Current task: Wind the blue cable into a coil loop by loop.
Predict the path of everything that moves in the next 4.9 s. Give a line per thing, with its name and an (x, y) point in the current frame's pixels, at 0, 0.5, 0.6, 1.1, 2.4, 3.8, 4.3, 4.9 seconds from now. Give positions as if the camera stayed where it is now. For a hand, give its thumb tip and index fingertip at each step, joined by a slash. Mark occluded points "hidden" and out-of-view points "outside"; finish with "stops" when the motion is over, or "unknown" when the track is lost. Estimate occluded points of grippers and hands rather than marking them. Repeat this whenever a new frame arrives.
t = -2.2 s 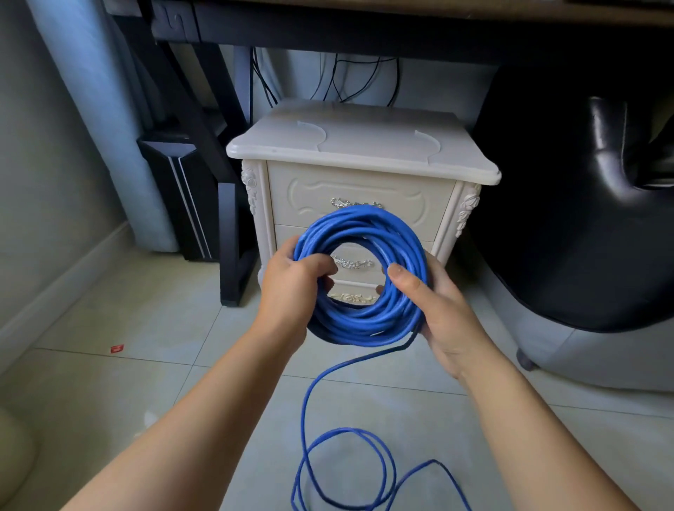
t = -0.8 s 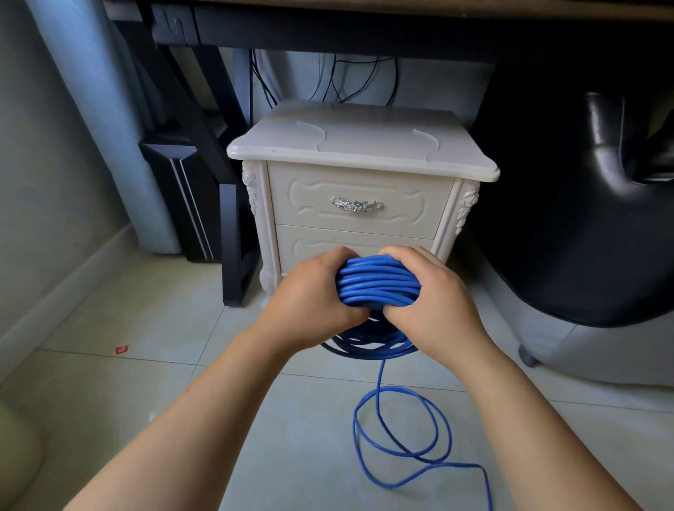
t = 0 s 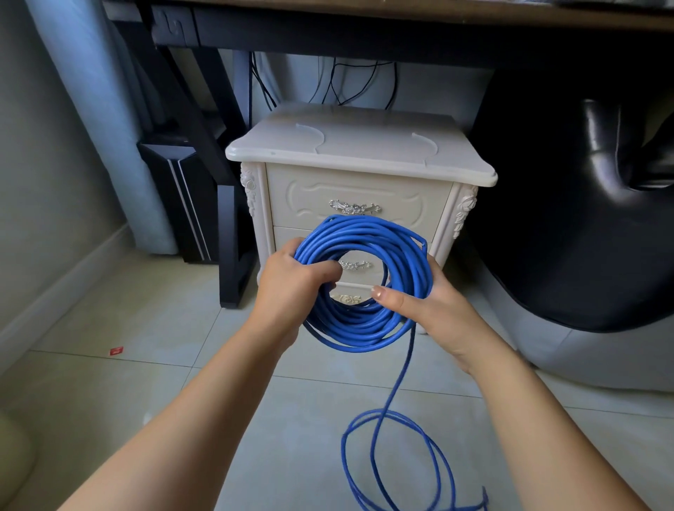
blue cable: (361, 319) (355, 311) (359, 310) (380, 311) (352, 307) (369, 321) (361, 311) (377, 321)
left hand: (334, 278)/(329, 264) (331, 269)/(325, 256) (336, 274)/(332, 260) (371, 283)/(356, 253) (321, 266)/(312, 253) (346, 289)/(341, 269) (340, 272)/(335, 263) (366, 272)/(335, 223)
right hand: (370, 294)/(387, 247) (360, 290)/(376, 264) (370, 285)/(380, 263) (401, 289)/(411, 253) (367, 291)/(370, 268) (371, 289)/(388, 240) (371, 283)/(382, 258) (396, 297)/(400, 261)

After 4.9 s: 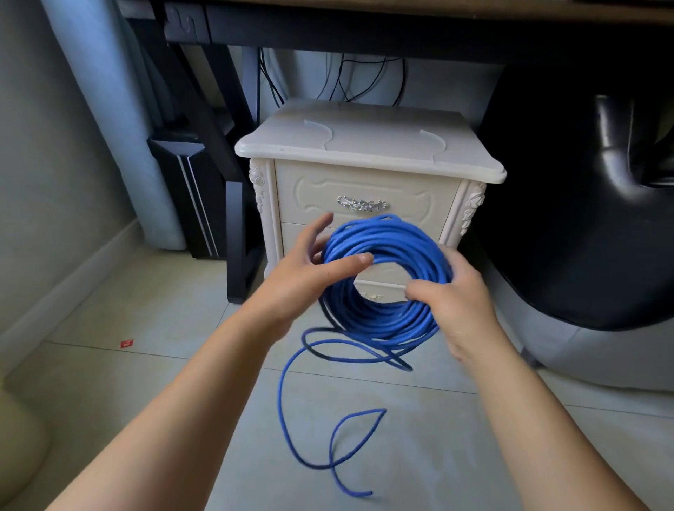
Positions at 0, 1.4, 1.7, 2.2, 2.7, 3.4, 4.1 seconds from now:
blue cable: (384, 315) (381, 338) (369, 332) (356, 327) (362, 325) (365, 314) (379, 297)
left hand: (374, 266)/(344, 218) (378, 314)/(373, 262) (353, 302)/(345, 280) (346, 298)/(338, 279) (331, 298)/(343, 267) (342, 283)/(344, 255) (363, 310)/(373, 274)
right hand: (403, 292)/(407, 256) (401, 311)/(391, 266) (395, 311)/(407, 244) (390, 274)/(391, 290) (415, 238)/(381, 238) (381, 296)/(390, 262) (389, 308)/(371, 258)

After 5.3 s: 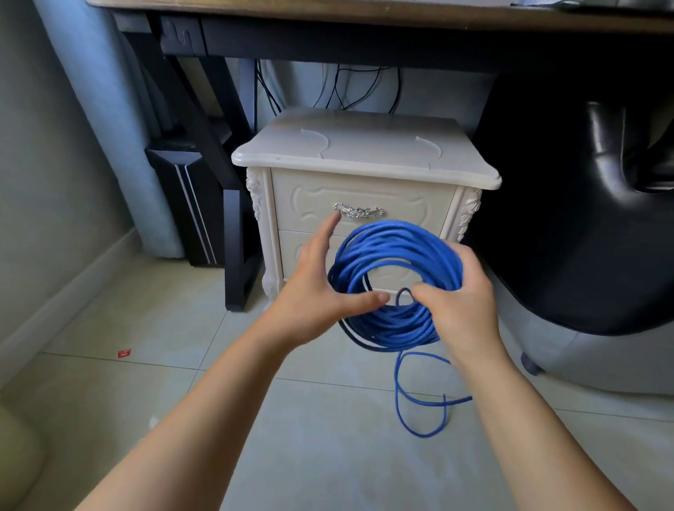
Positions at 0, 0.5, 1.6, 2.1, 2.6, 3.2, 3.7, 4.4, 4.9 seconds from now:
blue cable: (394, 319) (380, 338) (388, 316) (383, 342) (380, 336) (382, 316) (385, 324) (379, 334) (367, 306)
left hand: (387, 298)/(342, 210) (360, 315)/(364, 287) (372, 284)/(362, 271) (365, 329)/(370, 276) (352, 301)/(352, 274) (373, 289)/(357, 277) (383, 306)/(351, 226) (356, 305)/(362, 270) (345, 273)/(340, 252)
right hand: (412, 290)/(425, 247) (390, 316)/(375, 256) (404, 295)/(412, 272) (400, 329)/(379, 276) (403, 286)/(392, 266) (385, 297)/(393, 281) (411, 297)/(409, 255) (380, 299)/(395, 240) (385, 281)/(390, 259)

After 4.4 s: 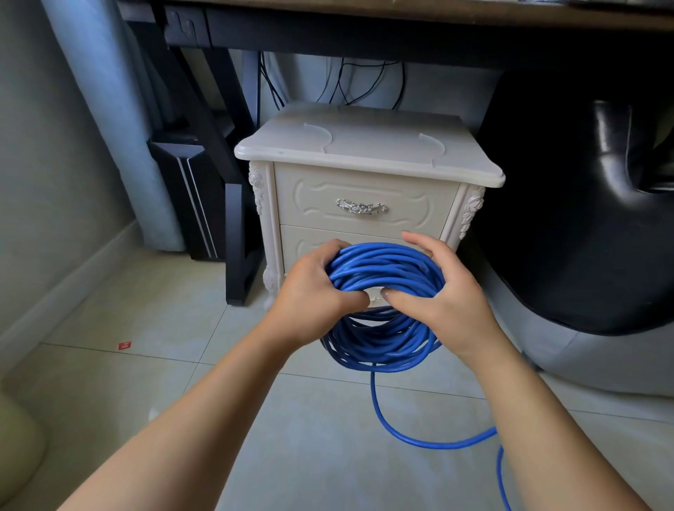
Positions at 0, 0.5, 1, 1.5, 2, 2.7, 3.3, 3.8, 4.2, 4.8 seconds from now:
blue cable: (381, 330) (369, 301) (390, 320) (383, 336) (370, 309) (390, 308) (378, 298) (365, 309) (375, 314) (387, 333)
left hand: (358, 300)/(365, 265) (348, 268)/(343, 247) (372, 279)/(341, 214) (363, 302)/(364, 273) (347, 269)/(339, 249) (372, 280)/(368, 272) (366, 313)/(371, 268) (343, 268)/(339, 243) (360, 271)/(349, 263) (393, 316)/(368, 222)
right hand: (382, 294)/(399, 236) (388, 277)/(393, 255) (404, 289)/(417, 253) (384, 303)/(393, 247) (391, 292)/(402, 255) (412, 289)/(417, 263) (385, 314)/(379, 260) (383, 284)/(391, 259) (390, 287)/(404, 268) (402, 291)/(404, 245)

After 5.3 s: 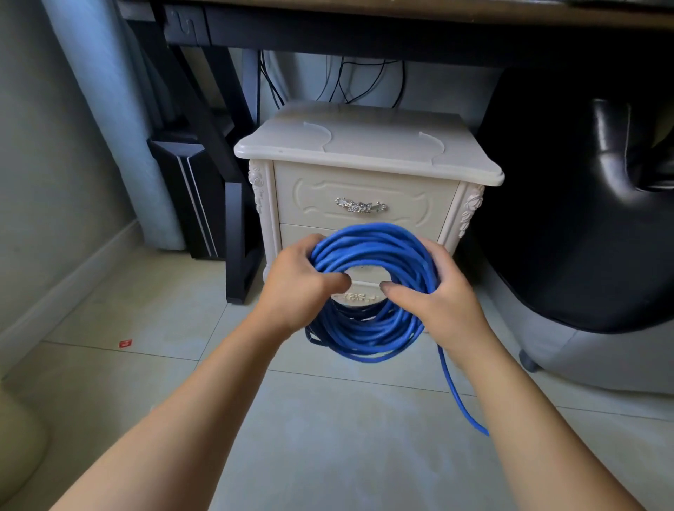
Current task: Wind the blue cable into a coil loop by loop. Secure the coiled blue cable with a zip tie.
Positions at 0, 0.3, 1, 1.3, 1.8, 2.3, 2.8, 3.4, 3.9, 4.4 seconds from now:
blue cable: (369, 321) (363, 315) (394, 316) (399, 312) (366, 307) (370, 335) (357, 296) (355, 284) (351, 279) (338, 290)
white zip tie: (442, 143) (442, 143) (442, 143) (442, 143) (442, 143) (442, 143) (442, 143) (433, 137) (407, 135) (379, 252)
left hand: (341, 282)/(335, 267) (338, 277)/(329, 263) (381, 285)/(383, 254) (398, 300)/(379, 264) (350, 290)/(340, 268) (371, 311)/(368, 275) (334, 273)/(329, 256) (336, 263)/(330, 250) (333, 257)/(325, 246) (319, 265)/(309, 254)
right hand: (381, 285)/(398, 240) (382, 276)/(395, 249) (417, 282)/(422, 280) (411, 280)/(411, 274) (375, 288)/(414, 216) (378, 296)/(357, 255) (394, 211)/(391, 187) (439, 161)/(436, 163) (412, 145)/(404, 145) (408, 205)/(399, 201)

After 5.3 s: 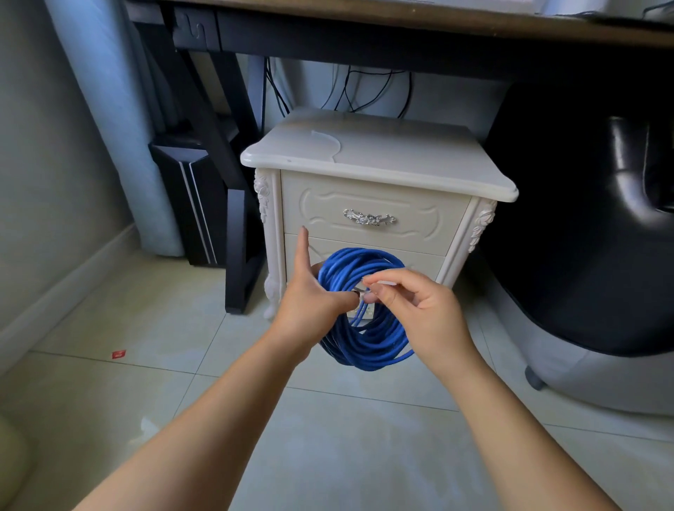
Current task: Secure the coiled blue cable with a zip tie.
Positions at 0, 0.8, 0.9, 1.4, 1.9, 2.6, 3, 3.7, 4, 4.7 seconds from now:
blue cable: (365, 334) (372, 349) (372, 349) (373, 353) (369, 350) (369, 354) (366, 351) (366, 316) (374, 316) (361, 311)
white zip tie: (364, 290) (374, 300) (376, 300) (378, 303) (375, 302) (373, 298) (362, 290) (325, 261) (329, 266) (360, 356)
left hand: (354, 300)/(309, 227) (363, 331)/(372, 266) (363, 331)/(373, 266) (365, 332)/(378, 267) (366, 330)/(386, 270) (369, 322)/(381, 279) (361, 315)/(374, 271) (355, 282)/(347, 251) (356, 288)/(349, 251) (353, 329)/(359, 276)
right hand: (375, 287)/(365, 280) (366, 285)/(371, 284) (367, 287)/(372, 286) (370, 291)/(372, 288) (367, 289)/(371, 291) (366, 275)/(361, 272) (372, 263)/(364, 252) (377, 297)/(385, 284) (388, 299)/(394, 281) (374, 316)/(344, 272)

